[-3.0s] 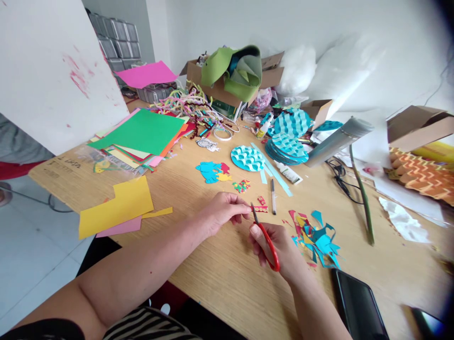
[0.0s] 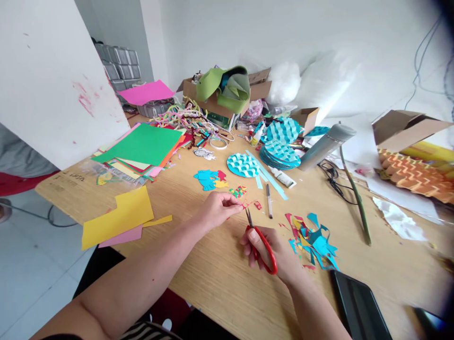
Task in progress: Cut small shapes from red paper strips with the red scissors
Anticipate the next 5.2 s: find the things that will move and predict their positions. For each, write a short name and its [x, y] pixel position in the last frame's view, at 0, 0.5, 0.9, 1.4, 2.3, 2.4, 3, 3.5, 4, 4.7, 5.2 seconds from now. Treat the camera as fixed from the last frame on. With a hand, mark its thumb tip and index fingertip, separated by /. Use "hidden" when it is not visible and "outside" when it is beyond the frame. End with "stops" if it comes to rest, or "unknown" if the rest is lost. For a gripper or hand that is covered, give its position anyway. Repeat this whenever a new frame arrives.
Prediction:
red-handled scissors: [260, 237] [276, 226] [276, 228] [273, 230] [259, 240] stops
red paper strip: [245, 205] [249, 203] [249, 222] [249, 218] [244, 209] [243, 208] [251, 217] stops
left hand: [246, 208]/[243, 209] [250, 203]/[248, 204] [250, 209]/[251, 205] [249, 210]/[247, 208] [246, 207]/[241, 204] [247, 208]/[240, 205] [248, 215]/[240, 208] stops
right hand: [241, 231]/[244, 248] [262, 214]/[255, 230] [260, 217]/[254, 231] [257, 219]/[255, 236] [237, 230]/[246, 251] [238, 229]/[245, 250] [238, 230]/[244, 247] stops

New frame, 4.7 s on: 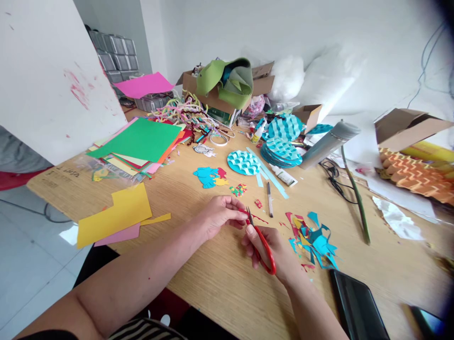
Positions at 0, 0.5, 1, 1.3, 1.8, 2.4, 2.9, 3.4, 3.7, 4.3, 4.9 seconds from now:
red paper strip: [255, 216] [254, 216] [254, 217] [254, 217] [251, 217] [248, 215] [244, 211] [243, 211] [243, 211] [244, 212] [244, 215]

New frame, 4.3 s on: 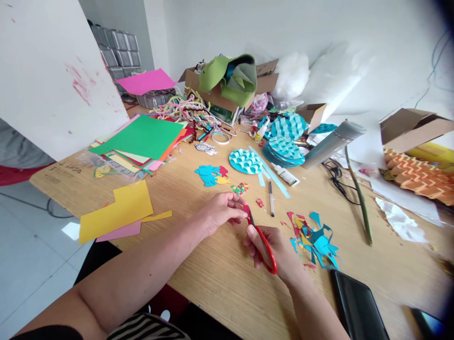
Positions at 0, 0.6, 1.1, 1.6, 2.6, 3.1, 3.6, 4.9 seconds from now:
red paper strip: [245, 211] [245, 214] [246, 214] [247, 213] [248, 212] [251, 214] [252, 214] [255, 212]
left hand: [249, 215]/[246, 205] [248, 215]/[246, 204] [248, 216]/[246, 205] [248, 214]/[246, 203] [250, 215]/[247, 204] [247, 217]/[247, 205] [249, 216]/[247, 204] [255, 214]/[251, 214]

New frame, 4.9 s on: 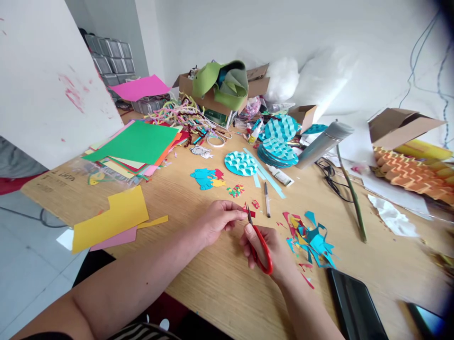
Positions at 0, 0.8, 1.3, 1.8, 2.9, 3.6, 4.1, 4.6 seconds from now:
red paper strip: [250, 213] [249, 213] [249, 213] [247, 212] [246, 213] [244, 209] stops

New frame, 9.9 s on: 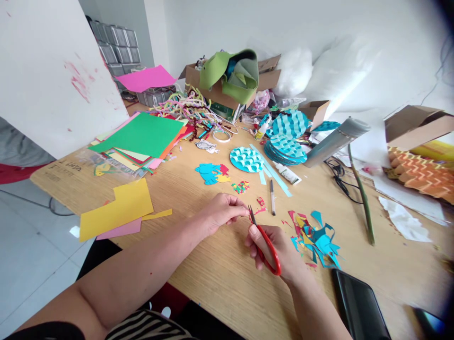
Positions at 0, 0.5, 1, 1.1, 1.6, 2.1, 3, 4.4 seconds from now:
red-handled scissors: [264, 238] [264, 237] [269, 232] [270, 233] [268, 232] [250, 238] [275, 230] [257, 238]
red paper strip: [258, 211] [258, 211] [261, 204] [262, 204] [261, 204] [241, 208] [251, 222] [252, 205]
left hand: [252, 213]/[247, 214] [251, 213]/[248, 214] [232, 209]/[229, 211] [230, 210]/[227, 213] [229, 197]/[226, 202] [254, 213]/[246, 215] [260, 213]/[254, 222] [249, 199]/[248, 205]
right hand: [241, 229]/[248, 248] [242, 230]/[251, 248] [247, 221]/[257, 243] [248, 221]/[256, 242] [248, 222]/[257, 243] [243, 230]/[254, 240] [252, 222]/[254, 224] [237, 228]/[249, 249]

